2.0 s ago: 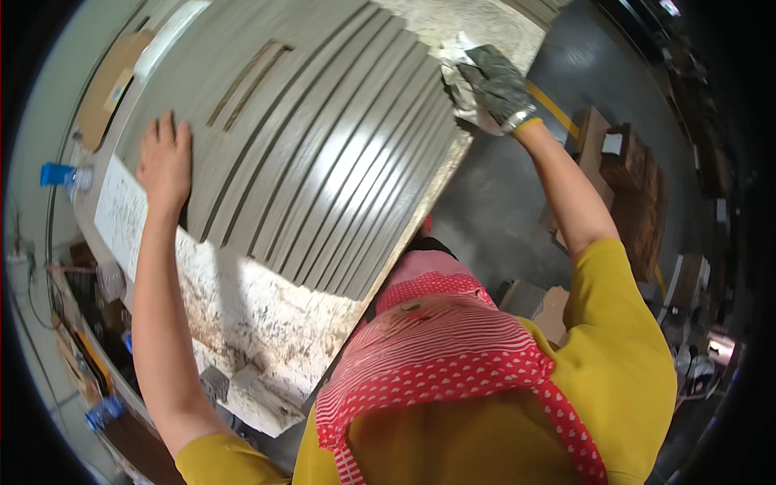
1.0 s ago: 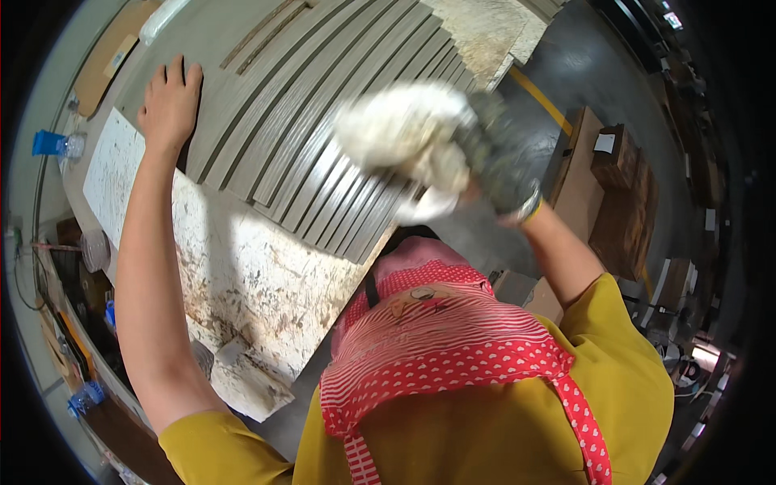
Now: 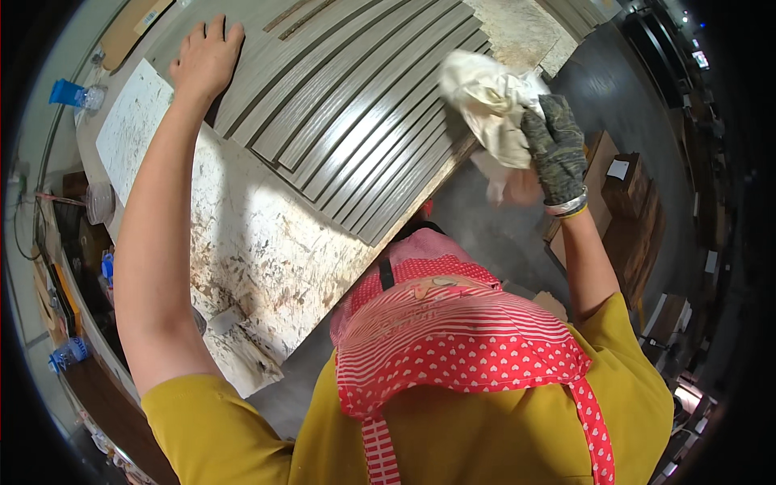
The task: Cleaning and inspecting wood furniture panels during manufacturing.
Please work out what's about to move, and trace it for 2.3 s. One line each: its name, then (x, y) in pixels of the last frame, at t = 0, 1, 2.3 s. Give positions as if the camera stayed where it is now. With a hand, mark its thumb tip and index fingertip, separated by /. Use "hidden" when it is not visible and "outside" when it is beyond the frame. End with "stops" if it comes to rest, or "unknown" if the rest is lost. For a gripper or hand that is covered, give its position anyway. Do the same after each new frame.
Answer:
white cleaning rag: (492, 112) (487, 79) (504, 54)
right hand: (518, 131)/(515, 106) (479, 104)/(473, 90) (494, 79)/(496, 58)

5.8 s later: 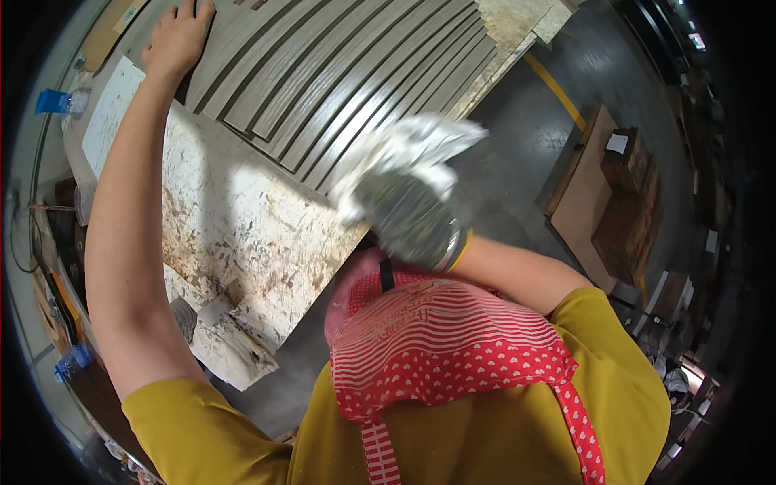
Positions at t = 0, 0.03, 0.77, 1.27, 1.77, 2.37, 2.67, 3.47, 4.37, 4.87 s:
white cleaning rag: (398, 158) (379, 176) (398, 132) (363, 195) (376, 151) (461, 56) (493, 33) (421, 98) (491, 41) (464, 58)
left hand: (202, 10)/(183, 0) (200, 14)/(182, 4) (200, 12)/(184, 10) (204, 7)/(185, 4) (194, 22)/(178, 9) (176, 36)/(165, 22) (178, 37)/(166, 23) (175, 36)/(165, 22) (173, 36)/(164, 24) (183, 24)/(171, 12)
right hand: (377, 210)/(370, 193) (369, 221)/(358, 204) (386, 195)/(374, 168) (357, 240)/(349, 226) (381, 193)/(368, 174) (454, 105)/(447, 78) (486, 70)/(483, 47) (428, 143)/(413, 119) (487, 46)/(488, 38) (435, 100)/(442, 86)

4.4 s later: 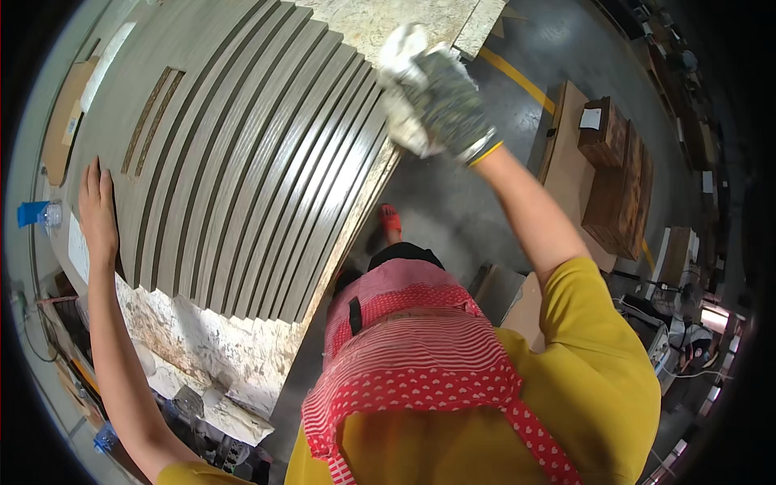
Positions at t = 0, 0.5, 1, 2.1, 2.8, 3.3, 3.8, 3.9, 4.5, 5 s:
white cleaning rag: (405, 82) (367, 125) (335, 183) (422, 204) (354, 193) (366, 281) (369, 289) (386, 265) (403, 327) (374, 341)
left hand: (102, 176)/(93, 159) (107, 158)/(96, 142) (113, 144)/(100, 129) stops
right hand: (400, 93)/(403, 78) (345, 183)/(352, 163) (319, 246)/(320, 225) (438, 170)/(439, 150) (347, 262)/(343, 240) (383, 267)/(373, 242) (377, 267)/(361, 254) (420, 240)/(395, 226) (427, 292)/(415, 271) (418, 329)/(397, 273)

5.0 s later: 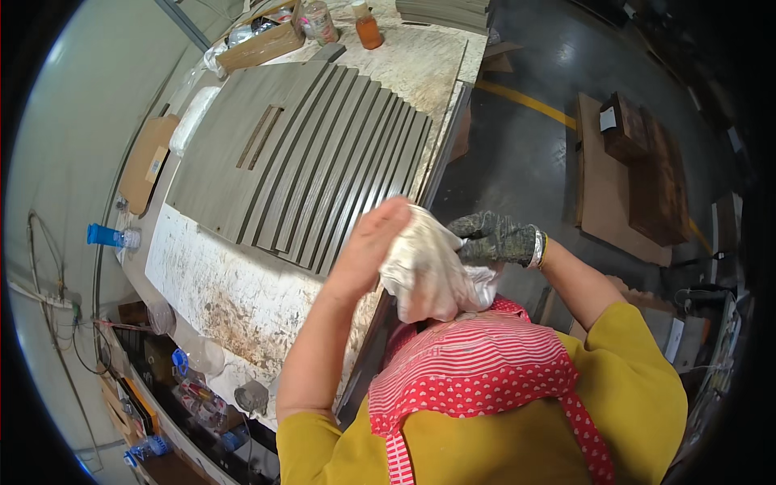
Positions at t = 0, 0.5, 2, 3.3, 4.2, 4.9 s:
white cleaning rag: (430, 267) (456, 202) (485, 104) (467, 71) (475, 64) (479, 84)
bottle of orange liquid: (367, 29) (367, 29) (330, 52) (436, 61) (421, 50) (385, 38)
left hand: (401, 205)/(411, 218) (435, 225)/(423, 190) (341, 44)/(322, 48) (425, 86)/(419, 60) (412, 76)/(406, 52) (387, 52)/(365, 40)
right hand: (466, 259)/(443, 221) (457, 216)/(433, 189) (495, 108)/(486, 98) (469, 69)/(459, 62) (485, 63)/(469, 57) (491, 75)/(476, 80)

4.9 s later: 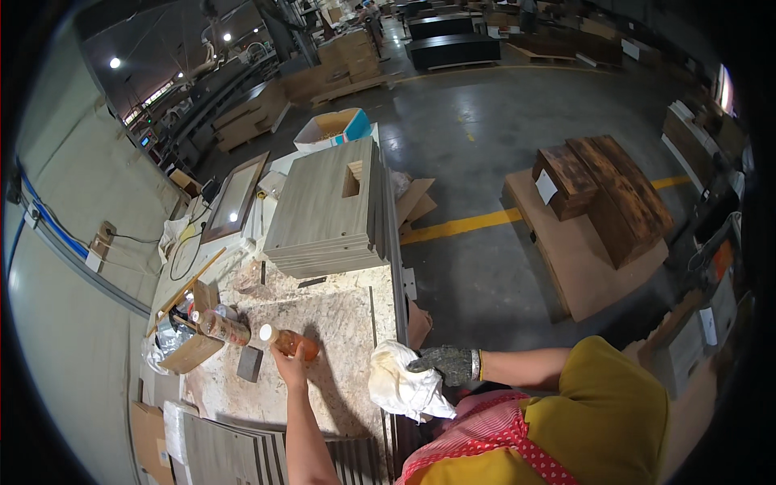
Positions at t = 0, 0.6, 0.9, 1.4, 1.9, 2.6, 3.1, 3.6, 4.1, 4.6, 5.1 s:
white cleaning rag: (404, 382) (435, 423) (385, 465) (380, 478) (377, 419) (379, 392) (378, 441) outside outside outside outside
bottle of orange liquid: (291, 344) (296, 429) (296, 429) (296, 429) (296, 429) (296, 429) hidden hidden hidden hidden hidden
left hand: (302, 345)/(276, 336) outside outside outside outside outside outside outside outside stops
right hand: (412, 366)/(400, 372) (440, 415)/(427, 407) (392, 482)/(381, 469) outside (381, 437)/(374, 428) (384, 404)/(375, 394) (391, 454)/(370, 453) outside outside outside outside

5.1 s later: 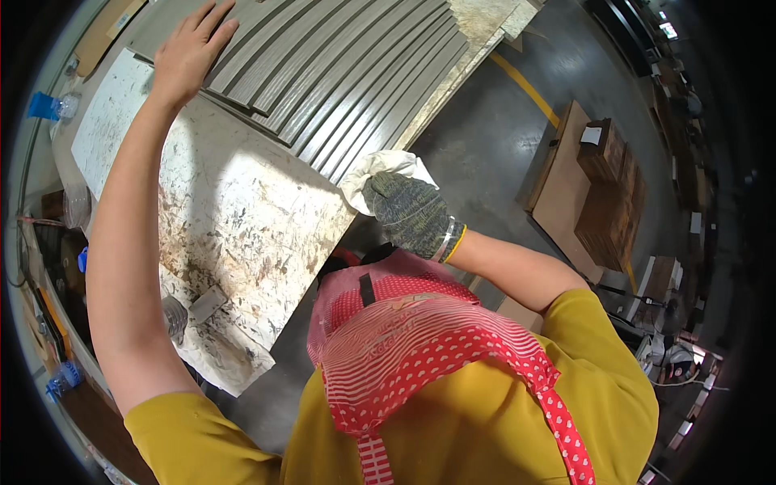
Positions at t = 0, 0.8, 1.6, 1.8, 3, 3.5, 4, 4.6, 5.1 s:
white cleaning rag: (378, 176) (412, 179) (382, 221) (397, 154) (394, 167) (472, 63) (414, 141) (399, 145) (403, 140)
left hand: (231, 25)/(229, 1) (236, 23)/outside (235, 26)/(231, 0) (235, 24)/outside (218, 35)/(218, 10) (219, 36)/(218, 12) (222, 29)/(225, 4) (231, 30)/(230, 6) unknown
right hand: (387, 199)/(375, 182) (400, 205)/(389, 176) (392, 235)/(370, 200) (386, 173)/(382, 159) (385, 203)/(369, 179) (462, 83)/(455, 65) (402, 160)/(381, 161) (389, 169)/(389, 152) (377, 175)/(377, 162)

